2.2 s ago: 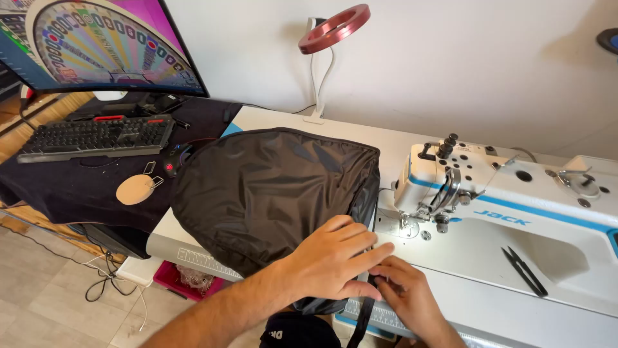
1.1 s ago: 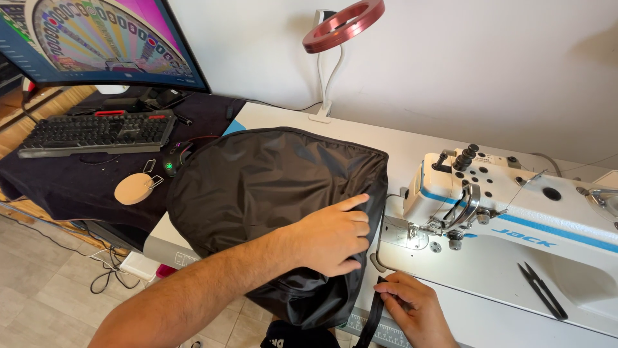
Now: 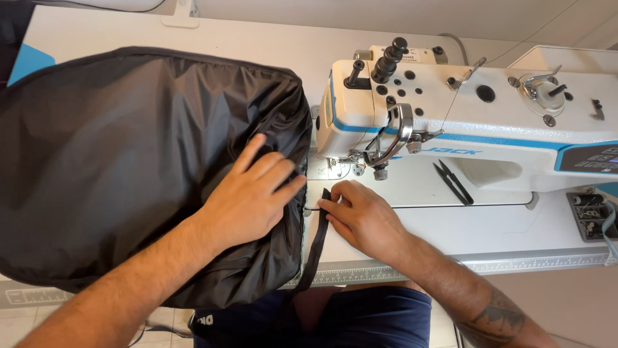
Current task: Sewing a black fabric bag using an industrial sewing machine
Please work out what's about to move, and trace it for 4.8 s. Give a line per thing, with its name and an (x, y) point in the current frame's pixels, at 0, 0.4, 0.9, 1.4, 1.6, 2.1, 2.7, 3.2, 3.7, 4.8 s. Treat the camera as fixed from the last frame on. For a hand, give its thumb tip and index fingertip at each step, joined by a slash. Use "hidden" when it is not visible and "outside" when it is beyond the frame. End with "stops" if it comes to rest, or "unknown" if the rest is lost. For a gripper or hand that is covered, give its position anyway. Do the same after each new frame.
black fabric bag: (150, 174) (162, 174) (150, 191) (162, 185) (164, 187) (165, 188) (163, 187) (166, 176) (174, 163) (192, 190)
black binding tape: (315, 249) (314, 257) (305, 270) (308, 252) (310, 248) (311, 248) (311, 249) (319, 250) (322, 241) (332, 243)
left hand: (286, 196)/(300, 180) (324, 244)/(322, 220) (319, 260)/(306, 235) (316, 255)/(300, 243) (316, 253)/(306, 239) (317, 251)/(308, 238) (318, 251)/(304, 242) (325, 227)/(309, 229) (300, 200)/(312, 183) (319, 225)/(322, 198)
right hand: (329, 212)/(323, 203) (337, 209)/(336, 211) (321, 201)/(305, 164) (375, 202)/(377, 207) (334, 201)/(327, 187) (344, 207)/(340, 192) (342, 217)/(346, 193) (335, 238)/(328, 222) (328, 236)/(321, 214) (338, 240)/(331, 217)

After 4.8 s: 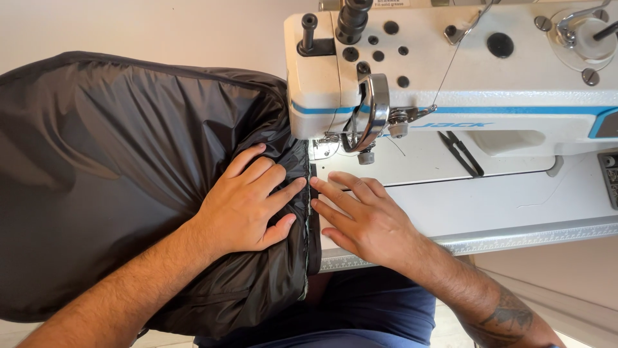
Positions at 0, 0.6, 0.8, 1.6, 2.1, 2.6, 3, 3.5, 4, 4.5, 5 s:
black fabric bag: (145, 189) (148, 189) (148, 188) (146, 188) (147, 186) (152, 184) (159, 174) (164, 157) (164, 160) (160, 173) (156, 176)
black binding tape: (315, 232) (313, 231) (314, 230) (312, 231) (312, 229) (317, 227) (325, 216) (325, 208) (326, 211) (324, 224) (326, 222)
left hand: (297, 214)/(301, 183) (298, 213)/(302, 182) (298, 213)/(301, 183) (298, 217)/(306, 181) (299, 216)/(302, 185) (305, 210)/(305, 183) (313, 194)/(310, 165) (316, 181)/(312, 152) (314, 181)/(312, 155) (296, 194)/(306, 194) (309, 204)/(310, 203)
right hand: (322, 228)/(314, 202) (325, 220)/(323, 194) (325, 221)/(316, 194) (325, 220)/(317, 197) (324, 221)/(311, 192) (325, 220)/(311, 189) (329, 206)/(317, 171) (330, 192)/(315, 161) (332, 198)/(321, 182) (331, 270)/(329, 252) (346, 236)/(341, 212)

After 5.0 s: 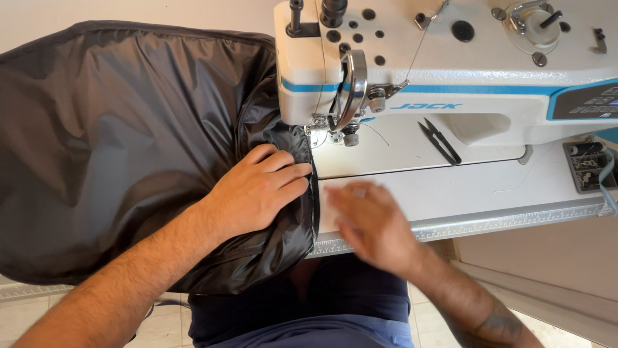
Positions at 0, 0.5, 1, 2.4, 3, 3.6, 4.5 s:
black fabric bag: (154, 157) (151, 156) (135, 168) (134, 178) (159, 154) (158, 148) (168, 142)
left hand: (300, 184)/(301, 186) (295, 183)/(300, 179) (294, 185)/(302, 177) (295, 188)/(301, 178) (298, 183)/(304, 173) (297, 174)/(304, 165) (301, 264)/(311, 205)
right hand: (335, 218)/(330, 196) (332, 187)/(314, 179) (408, 152)/(389, 154) (322, 174)/(308, 158) (325, 175)/(309, 154) (332, 174)/(315, 154) (327, 248)/(318, 238)

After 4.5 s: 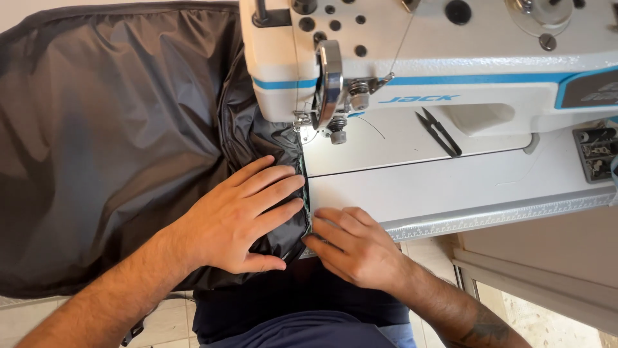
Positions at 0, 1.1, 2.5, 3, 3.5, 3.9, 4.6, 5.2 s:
black fabric bag: (140, 145) (133, 147) (127, 147) (125, 136) (130, 126) (115, 128) (115, 128) (119, 120)
black binding tape: (309, 208) (316, 214) (314, 219) (310, 215) (290, 230) (287, 244) (334, 269) (327, 212)
left hand: (291, 266)/(299, 205) (287, 258)/(301, 206) (297, 256)/(293, 187) (294, 239)/(289, 177) (291, 222)/(286, 162) (263, 297)/(252, 282) outside (271, 214)/(306, 191)
right hand: (317, 250)/(308, 238) (349, 217)/(340, 197) (320, 182)/(302, 175) (322, 166)/(301, 162) (314, 193)/(301, 184) (312, 241)/(300, 229) (331, 244)/(328, 238) (329, 263)/(326, 258)

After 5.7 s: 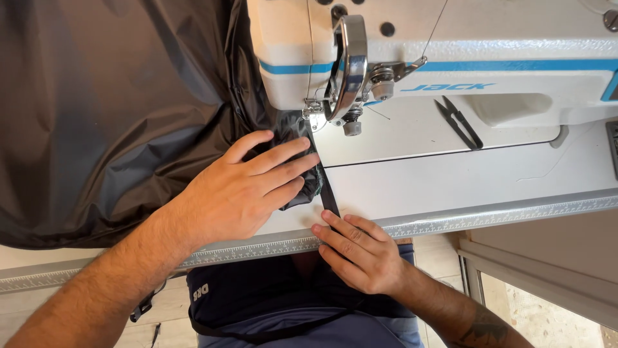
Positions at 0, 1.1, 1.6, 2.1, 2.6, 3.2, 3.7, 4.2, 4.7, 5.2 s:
black fabric bag: (126, 106) (119, 101) (116, 102) (121, 99) (131, 84) (136, 92) (135, 90) (128, 89) (124, 86) (126, 83)
black binding tape: (329, 201) (325, 219) (325, 218) (325, 217) (326, 203) (315, 214) (307, 218) (313, 214) stops
left hand: (285, 193)/(298, 184) (285, 196)/(301, 184) (282, 194)/(296, 183) (276, 185)/(294, 180) (273, 168)/(292, 158) (277, 164)/(292, 157) (283, 165)/(300, 162) stops
right hand: (324, 253)/(322, 252) (330, 178)/(315, 167) (331, 179)/(314, 166) (331, 168)/(312, 155) (330, 156)/(310, 147) (319, 220)/(314, 208) (321, 236)/(306, 221) (335, 177)/(314, 166) (339, 176)/(312, 167) (336, 169)/(312, 161)

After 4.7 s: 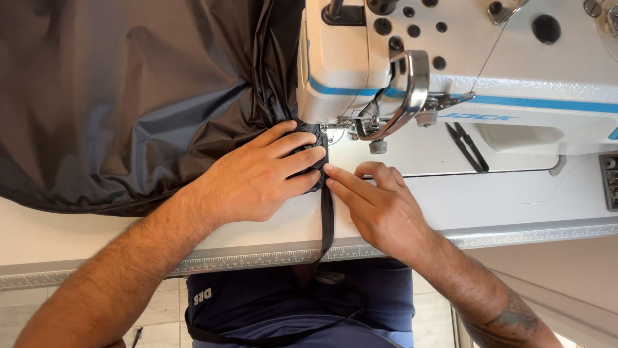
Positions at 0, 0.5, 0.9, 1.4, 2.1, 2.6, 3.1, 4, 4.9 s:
black fabric bag: (147, 87) (149, 84) (151, 86) (158, 89) stops
black binding tape: (327, 227) (330, 224) (333, 217) (334, 226) (341, 234) (338, 235) (334, 223) (329, 223) (323, 223)
left hand: (301, 177)/(312, 176) (299, 175)/(315, 172) (295, 170)/(314, 158) (291, 160)/(316, 168) (295, 161)/(309, 168) (299, 166)/(311, 170) (306, 164)/(307, 173) (292, 158)/(305, 166) (293, 144)/(305, 148)
right hand: (354, 189)/(329, 179) (352, 182)/(329, 173) (352, 168)/(327, 162) (336, 190)/(330, 187) (335, 189)/(333, 189) (358, 182)/(340, 175) (349, 169)/(331, 166) (346, 170)/(328, 160) (349, 161)/(326, 147)

